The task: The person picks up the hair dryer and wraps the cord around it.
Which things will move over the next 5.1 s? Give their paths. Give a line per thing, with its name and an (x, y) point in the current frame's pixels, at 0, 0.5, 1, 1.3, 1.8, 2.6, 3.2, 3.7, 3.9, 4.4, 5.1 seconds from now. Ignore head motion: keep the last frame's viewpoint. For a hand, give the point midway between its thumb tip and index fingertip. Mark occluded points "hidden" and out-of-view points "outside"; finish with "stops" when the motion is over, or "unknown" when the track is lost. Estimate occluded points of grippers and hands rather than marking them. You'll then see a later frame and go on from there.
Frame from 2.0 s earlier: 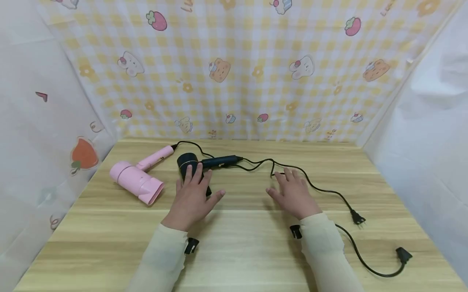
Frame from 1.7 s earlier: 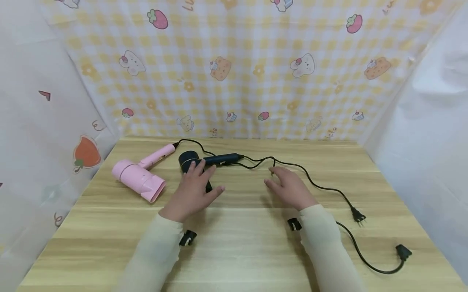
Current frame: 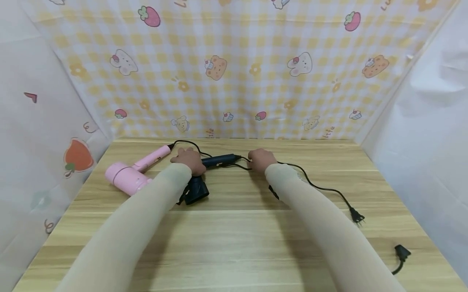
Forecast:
black hair dryer with cord: (205, 163) (198, 157) (194, 149) (192, 148) (193, 146) (208, 156) (213, 156) (212, 154) (212, 155) (212, 157) (212, 160)
left hand: (197, 166) (194, 159) (189, 149) (187, 148) (187, 146) (203, 155) (210, 154) (209, 152) (209, 152) (209, 154) (207, 157)
right hand: (246, 163) (252, 153) (264, 154) (272, 155) (265, 159) (251, 153) (259, 151) (257, 169) (259, 175) (253, 176) (258, 179)

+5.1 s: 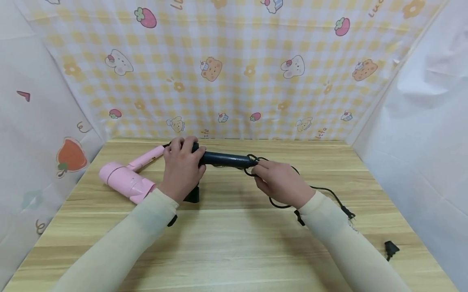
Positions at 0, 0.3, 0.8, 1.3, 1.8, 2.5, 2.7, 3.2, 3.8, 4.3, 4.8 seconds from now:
black hair dryer with cord: (207, 158) (208, 159) (212, 163) (213, 165) (216, 166) (217, 166) (215, 166) (212, 165) (208, 165) (206, 166) (208, 169)
left hand: (202, 156) (203, 159) (207, 163) (208, 163) (210, 165) (211, 166) (209, 164) (206, 164) (203, 163) (201, 164) (204, 168)
right hand: (252, 178) (252, 172) (259, 159) (258, 155) (257, 157) (258, 158) (256, 161) (254, 182) (249, 189) (253, 187) (254, 182)

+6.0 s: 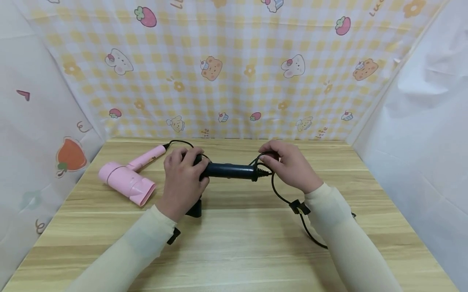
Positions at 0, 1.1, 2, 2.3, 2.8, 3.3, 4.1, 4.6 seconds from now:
right hand: (257, 157) (249, 169) (245, 191) (248, 197) (255, 185) (258, 167) (255, 161) (250, 180)

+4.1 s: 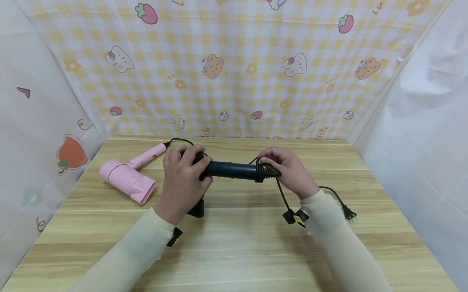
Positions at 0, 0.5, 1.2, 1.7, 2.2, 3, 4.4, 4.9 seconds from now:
black hair dryer with cord: (212, 168) (211, 166) (207, 165) (206, 166) (210, 169) (217, 175) (201, 161) (203, 164)
left hand: (207, 166) (207, 164) (203, 164) (202, 165) (205, 168) (212, 171) (197, 160) (198, 162)
right hand: (256, 160) (250, 179) (246, 192) (255, 188) (260, 173) (263, 160) (239, 188) (249, 184)

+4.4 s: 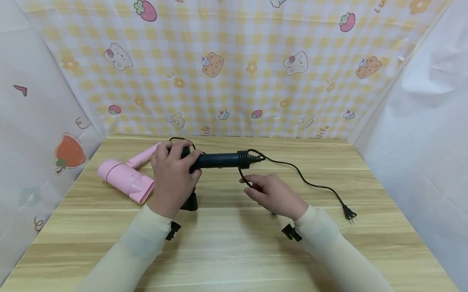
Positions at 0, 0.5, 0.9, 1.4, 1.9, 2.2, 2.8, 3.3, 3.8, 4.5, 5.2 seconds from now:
black hair dryer with cord: (201, 161) (203, 164) (206, 165) (210, 168) (214, 171) (216, 172) (215, 169) (212, 169) (207, 167) (208, 169) (211, 172)
left hand: (197, 160) (197, 161) (200, 163) (205, 166) (209, 169) (210, 170) (208, 167) (205, 167) (203, 165) (204, 167) (207, 172)
right hand: (239, 188) (249, 184) (251, 173) (252, 162) (255, 158) (254, 160) (248, 172) (243, 182) (241, 195) (247, 190) (250, 186)

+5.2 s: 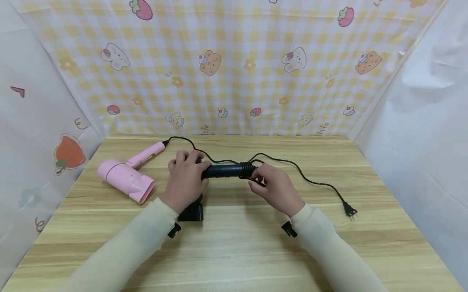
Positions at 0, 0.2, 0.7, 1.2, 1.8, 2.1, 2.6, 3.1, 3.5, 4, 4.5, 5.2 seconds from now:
black hair dryer with cord: (210, 171) (211, 175) (212, 184) (213, 186) (208, 186) stops
pink hair dryer with cord: (127, 171) (127, 171) (127, 171) (127, 171) (127, 171) (127, 171) (131, 171) (137, 165) (151, 150) (167, 140) (178, 133) (183, 133)
left hand: (206, 170) (209, 176) (210, 187) (210, 188) (162, 152) (127, 160) (127, 166) (134, 165) (150, 152) (166, 142) (175, 133) (179, 134)
right hand: (249, 184) (249, 187) (249, 197) (249, 203) (251, 185) (245, 171) (235, 160) (226, 155) (220, 138) (225, 129) (244, 130) (260, 127)

